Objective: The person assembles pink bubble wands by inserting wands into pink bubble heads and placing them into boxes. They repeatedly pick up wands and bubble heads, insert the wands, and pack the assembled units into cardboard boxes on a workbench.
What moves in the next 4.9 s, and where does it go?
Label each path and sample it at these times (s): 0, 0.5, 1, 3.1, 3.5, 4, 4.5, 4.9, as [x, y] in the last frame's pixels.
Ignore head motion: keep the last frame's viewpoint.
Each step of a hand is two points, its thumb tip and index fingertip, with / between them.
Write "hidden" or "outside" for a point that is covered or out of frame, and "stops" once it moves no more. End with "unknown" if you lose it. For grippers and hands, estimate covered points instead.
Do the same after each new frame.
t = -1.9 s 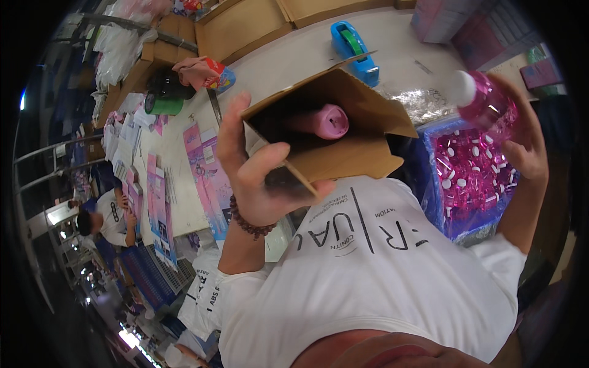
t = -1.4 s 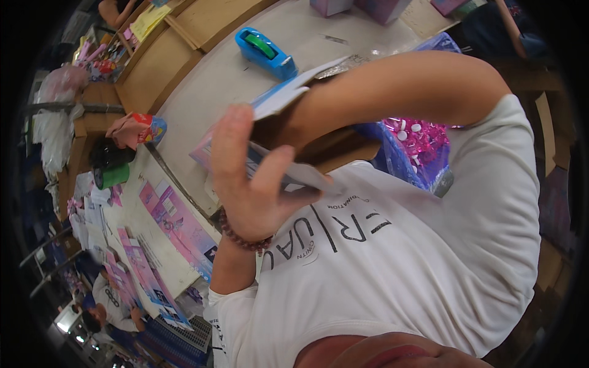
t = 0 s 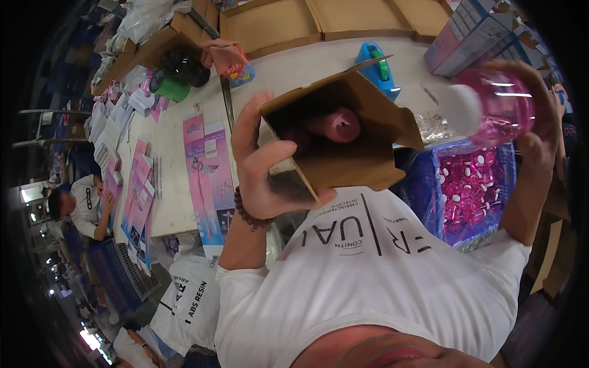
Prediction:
open pink and blue product box: [333, 136] [302, 151] [281, 102] [222, 78] stops
open pink and blue product box: [460, 39] [460, 39] [460, 39] [480, 34] [514, 65] [509, 94] [504, 103] [504, 101]
left hand: [334, 192]/[291, 141] [333, 189]/[298, 146] [282, 157]/[245, 115] [342, 153]/[336, 144] [341, 164]/[333, 157] [350, 158]/[342, 151] [357, 149]/[349, 142] [360, 149]/[352, 141]
right hand: [513, 138]/[495, 62] [328, 155]/[322, 137] [328, 102]/[298, 68] unknown

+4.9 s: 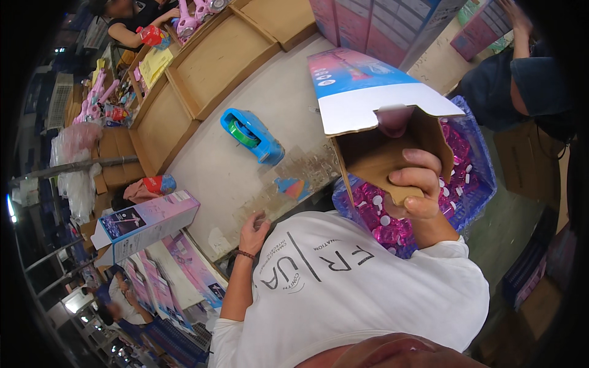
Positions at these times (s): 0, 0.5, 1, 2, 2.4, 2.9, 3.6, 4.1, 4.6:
open pink and blue product box: [382, 120] [295, 34] [324, 15] [309, 83] hidden hidden hidden hidden hidden
left hand: [268, 221]/[263, 213] [271, 226]/[265, 218] [274, 254]/[268, 250] [319, 319]/[320, 317] [330, 311]/[333, 308] [324, 314]/[327, 311] outside outside outside
right hand: [377, 198]/[402, 202] outside outside [272, 204]/[271, 182] [271, 204]/[263, 182] [270, 202]/[271, 190] [278, 308]/[276, 302] outside outside

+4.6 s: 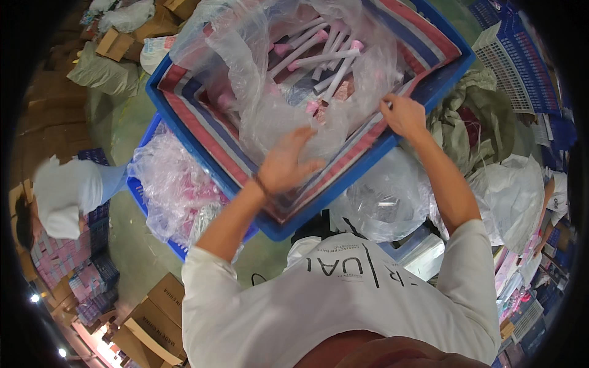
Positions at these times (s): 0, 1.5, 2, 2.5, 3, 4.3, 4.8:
bunch of white wands with pink tips: [308, 83] [271, 112] [271, 112] [281, 110] [291, 108] [323, 74] [472, 121]
left hand: [321, 163]/[313, 132] [254, 108]/[247, 119] [266, 100]/[255, 107] [284, 103]/[252, 104] [296, 113]/[268, 115] [324, 76]/[326, 79] [420, 186]/[413, 96]
right hand: [384, 104]/[386, 103] [388, 112]/[390, 109] [388, 110]/[390, 109] [389, 110]/[391, 108] [315, 97]/[320, 101] [334, 75]/[337, 79] [462, 182]/[492, 109]

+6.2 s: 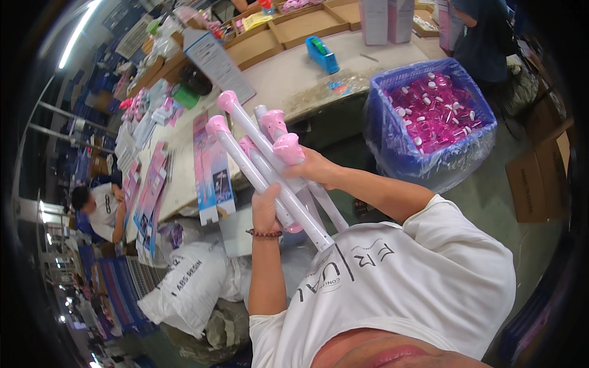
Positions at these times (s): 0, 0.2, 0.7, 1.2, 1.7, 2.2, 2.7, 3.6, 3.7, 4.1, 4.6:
bunch of white wands with pink tips: [274, 170] [287, 125] [299, 100] [286, 86] [290, 81] [282, 80] [282, 80] [282, 80] hidden hidden hidden
left hand: [277, 185]/[276, 175] [287, 141]/[287, 134] [300, 108]/[303, 108] [289, 93]/[292, 95] [282, 91]/[281, 90] [268, 122]/[261, 124] [296, 181]/[290, 182] [366, 297]/[368, 298] [360, 297]/[362, 298] [308, 360]/[307, 360] outside
right hand: [283, 173]/[279, 155] [298, 129]/[293, 116] [304, 94]/[303, 97] [289, 85]/[295, 89] [286, 66]/[302, 70] [316, 90]/[317, 87] [365, 132]/[361, 127] [298, 194]/[296, 190] [278, 209]/[277, 205] [234, 305]/[232, 304] outside

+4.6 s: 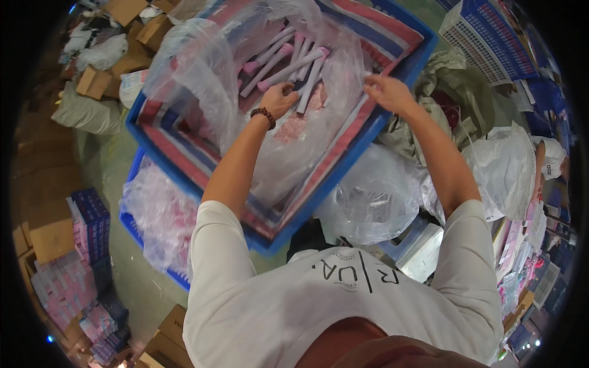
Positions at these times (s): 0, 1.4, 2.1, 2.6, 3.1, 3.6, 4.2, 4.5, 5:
bunch of white wands with pink tips: [296, 66] [308, 85] [318, 79] [304, 82] [294, 91] [297, 80] [320, 74] [321, 72] [294, 73]
left hand: [297, 94]/[290, 86] [311, 90]/[304, 93] [325, 76]/[325, 79] [308, 92]/[302, 91] [291, 107]/[289, 98] [306, 79]/[299, 83] [327, 67]/[325, 70] [328, 66]/[325, 69] [292, 63]/[301, 68]
right hand: [368, 88]/[369, 80] [375, 94]/[374, 93] [374, 95]/[374, 93] [375, 96]/[375, 95] [374, 93]/[374, 93] [373, 93]/[373, 93] [374, 97]/[373, 95] [375, 97]/[374, 95] [372, 88]/[372, 88]

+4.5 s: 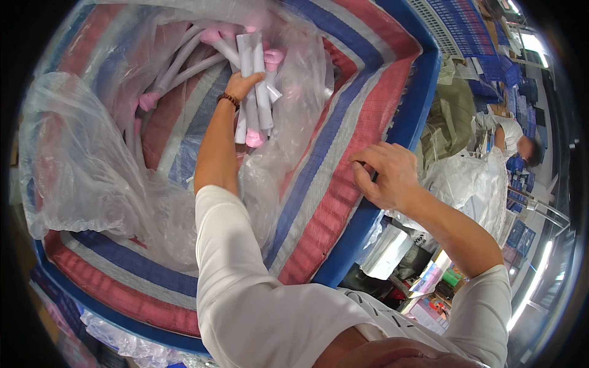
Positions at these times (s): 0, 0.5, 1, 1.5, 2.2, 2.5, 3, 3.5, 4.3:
bunch of white wands with pink tips: [252, 85] [215, 119] hidden [442, 326] [402, 337] [401, 341] [403, 329] [404, 311] [403, 310]
left hand: [263, 76]/[256, 77] [212, 114]/[227, 110] unknown
right hand: [358, 168]/[356, 163] [353, 151]/[350, 143] [356, 259]/[356, 253] [347, 316]/[345, 314] [336, 344]/[334, 340] [358, 340]/[356, 336] [369, 337]/[367, 334] [386, 331]/[383, 325] [407, 333]/[408, 330]

